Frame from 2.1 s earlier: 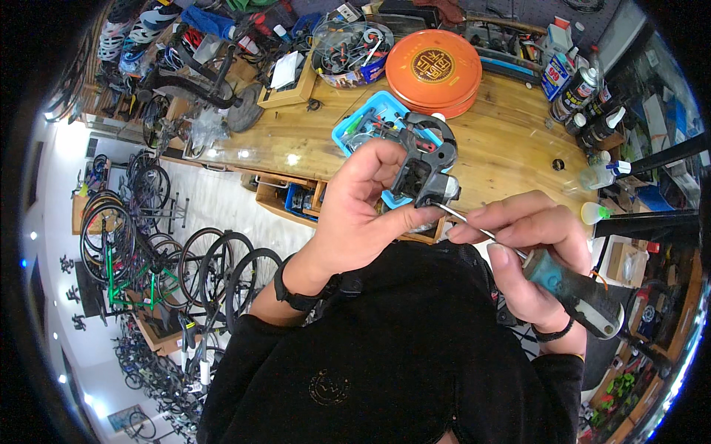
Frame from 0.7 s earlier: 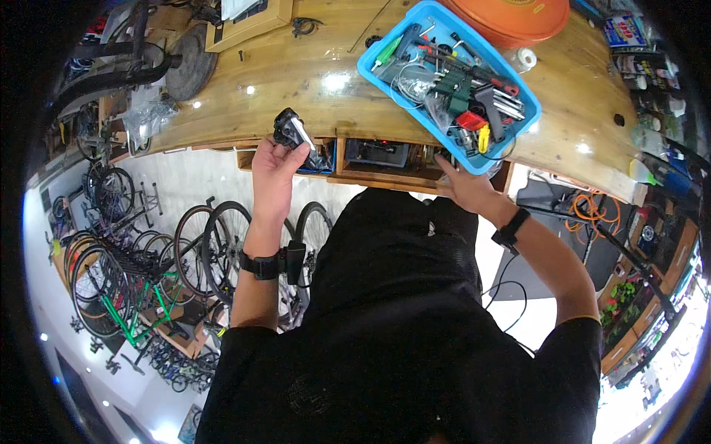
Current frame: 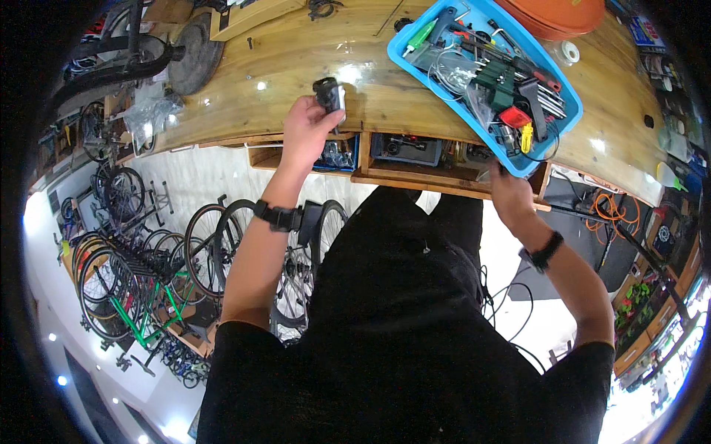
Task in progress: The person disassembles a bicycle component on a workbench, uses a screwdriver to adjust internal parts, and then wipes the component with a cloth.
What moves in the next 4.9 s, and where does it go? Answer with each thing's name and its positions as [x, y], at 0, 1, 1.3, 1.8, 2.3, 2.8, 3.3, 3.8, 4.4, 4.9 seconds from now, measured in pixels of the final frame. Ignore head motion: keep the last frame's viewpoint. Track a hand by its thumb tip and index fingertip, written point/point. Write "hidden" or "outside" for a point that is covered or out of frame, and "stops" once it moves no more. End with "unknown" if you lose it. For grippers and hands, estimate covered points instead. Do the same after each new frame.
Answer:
black and silver bicycle shift lever: [330, 99] [353, 77] hidden hidden hidden hidden hidden hidden hidden hidden
large wooden tool drawer: [447, 166] [450, 167] [450, 171] [446, 195] [444, 198] [438, 197] [429, 195] stops
clear zip bag with red seal: hidden [502, 176] [502, 176] [502, 176] [482, 250] [476, 251] stops
left hand: [341, 114]/[327, 104] [423, 192]/[426, 170] [412, 203]/[417, 188] [402, 256]/[409, 237] [409, 269]/[413, 255] [414, 263]/[415, 255] [417, 263]/[418, 260] stops
right hand: [498, 181]/[496, 160] [579, 147]/[581, 130] [542, 226]/[537, 206] [516, 265]/[516, 251] [504, 248]/[497, 235] [460, 233]/[450, 208] [406, 177]/[395, 157] [427, 194]/[423, 188] [410, 184]/[403, 173] [405, 179]/[402, 169]

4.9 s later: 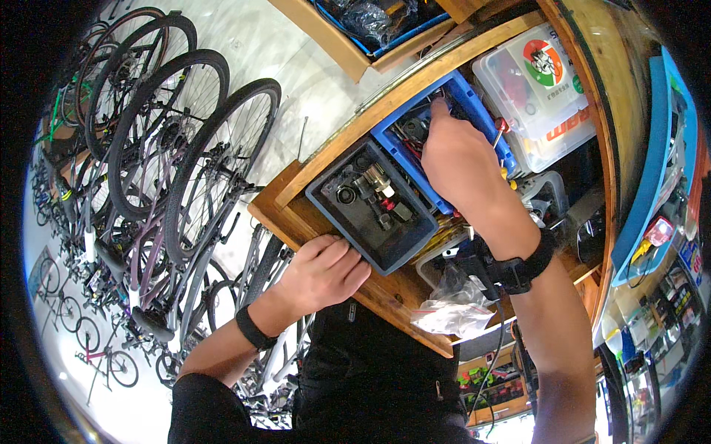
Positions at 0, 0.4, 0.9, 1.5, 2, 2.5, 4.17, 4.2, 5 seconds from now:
thin silver hex key: hidden hidden hidden hidden hidden hidden [469, 247] [463, 252] [540, 174]
left hand: [352, 270]/[360, 264] [353, 271]/[359, 266] [354, 271]/[358, 266] [353, 270]/[359, 266] [354, 268]/[359, 265] [355, 267]/[358, 265] [426, 251]/[418, 251] [427, 254]/[422, 250] [466, 145]/[455, 139]
right hand: [441, 136]/[443, 121] [439, 137]/[447, 113] [441, 131]/[443, 127] [438, 110]/[441, 113] [438, 117]/[442, 113] [442, 124]/[446, 118] [517, 229]/[512, 212] [518, 229]/[511, 212] [538, 171]/[541, 152]

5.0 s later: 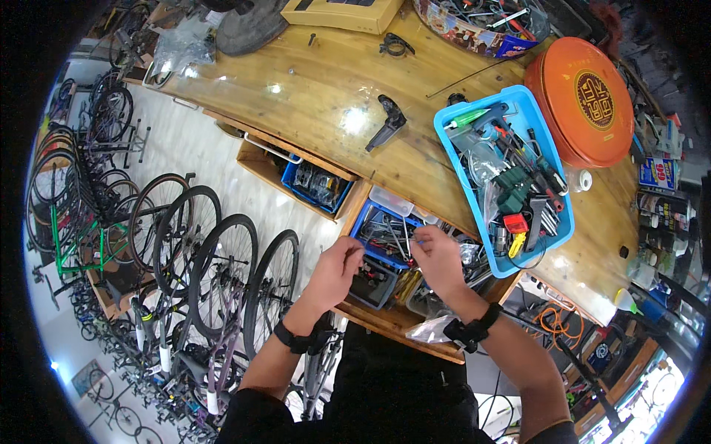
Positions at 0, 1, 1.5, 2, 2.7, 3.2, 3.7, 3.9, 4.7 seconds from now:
black and silver bicycle shift lever: [388, 121] [411, 290] outside outside outside [313, 416] [140, 443] hidden [273, 370]
thin silver hex key: [417, 242] [476, 326] outside outside outside hidden hidden hidden hidden
left hand: [362, 254]/[361, 253] [411, 324]/[427, 291] outside outside outside [321, 418]/[320, 407] [177, 425]/[174, 414] [117, 443]/[111, 428] [279, 393]/[273, 361]
right hand: [412, 242]/[414, 231] [512, 304]/[510, 291] outside outside outside [551, 371]/[547, 369] [481, 416]/[480, 411] [479, 434]/[477, 429] [492, 375]/[495, 369]

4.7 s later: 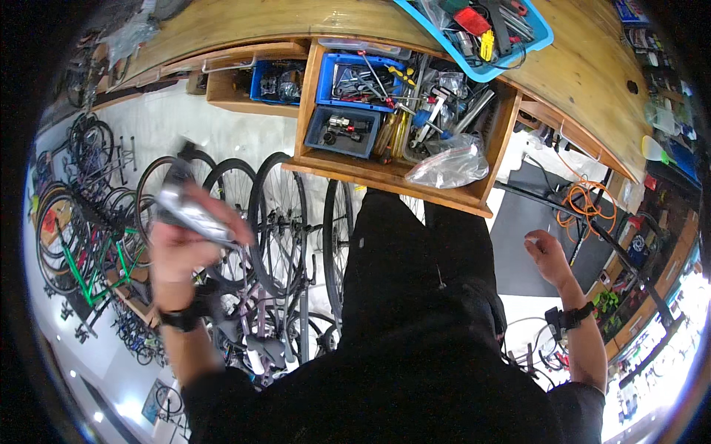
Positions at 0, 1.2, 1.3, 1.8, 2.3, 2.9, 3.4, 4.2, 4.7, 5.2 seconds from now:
black and silver bicycle shift lever: [189, 202] [322, 193] [329, 192] [335, 193] [335, 197] [329, 197] [327, 201] [324, 198] [327, 195] [333, 192]
large wooden tool drawer: [402, 122] [399, 142] stops
silver metal puller tool: [437, 109] [437, 109] [437, 109] [437, 109] [437, 109] [437, 109] [432, 109] [440, 131] [440, 153] [432, 172]
small clear parts bag: [450, 83] [450, 83] [450, 83] [441, 99] [436, 109] [441, 109] [450, 131] [443, 137] stops
left hand: [215, 253]/[208, 212] [346, 190]/[342, 185] [349, 190]/[345, 185] [354, 191]/[348, 185] [353, 193]/[346, 186] [348, 196]/[342, 188] [347, 197]/[337, 189] [345, 197]/[335, 188] [348, 195]/[337, 188] [352, 193]/[343, 184]
right hand: [527, 243]/[528, 238] [459, 250]/[463, 235] [460, 247]/[462, 232] [417, 121]/[425, 95] [440, 147]/[439, 142] [431, 146]/[441, 122] [443, 155]/[448, 143] [451, 159]/[452, 153] [465, 179]/[466, 172] [470, 204]/[466, 190]

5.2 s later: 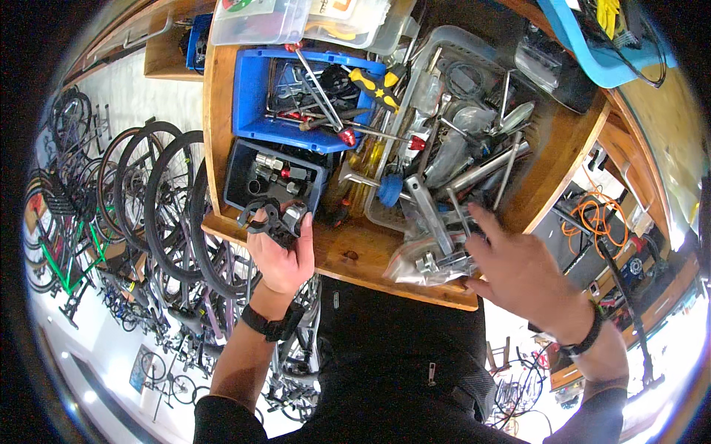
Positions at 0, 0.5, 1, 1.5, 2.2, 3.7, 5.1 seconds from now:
black and silver bicycle shift lever: [276, 220] [276, 221] [278, 224] [278, 224] [279, 226] [289, 213] [305, 220]
clear zip bag with red seal: [428, 262] [428, 262] [428, 262] [428, 262] [428, 262] [428, 262] [419, 205]
silver metal puller tool: [434, 222] [412, 207] [412, 207] [412, 207] [412, 207] [427, 198] [433, 131]
bearing press with blue rings: [390, 190] [390, 190] [390, 190] [390, 190] [390, 190] [390, 190] [402, 140]
right hand: [482, 262]/[481, 241] [449, 130]/[444, 127] [479, 218]/[482, 205] [444, 155]/[438, 136] [485, 176]/[482, 173] [441, 229]/[465, 199] [462, 154]/[458, 107]

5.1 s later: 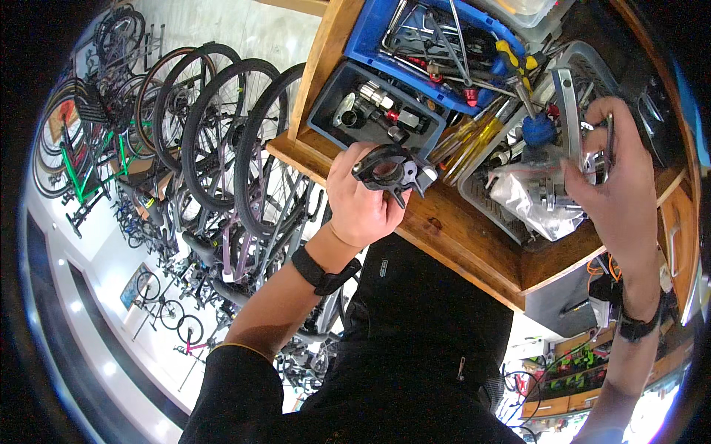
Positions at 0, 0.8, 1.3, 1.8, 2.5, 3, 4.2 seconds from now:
black and silver bicycle shift lever: [396, 173] [374, 163] [374, 160] [378, 162] [374, 158] [376, 159] [345, 147]
clear zip bag with red seal: [533, 196] [528, 125] stops
silver metal puller tool: [571, 133] [561, 109] [560, 89] stops
left hand: [403, 182]/[400, 159] [394, 174]/[391, 154] [394, 173]/[387, 149] [400, 163]/[393, 147] [391, 174]/[389, 149] [394, 176]/[384, 154] [382, 157]/[369, 148]
right hand: [575, 164]/[591, 122] [570, 82]/[604, 57] [535, 216]/[544, 185] [520, 228]/[508, 188] [493, 207]/[491, 167] [507, 234]/[498, 201] [482, 221]/[506, 179]

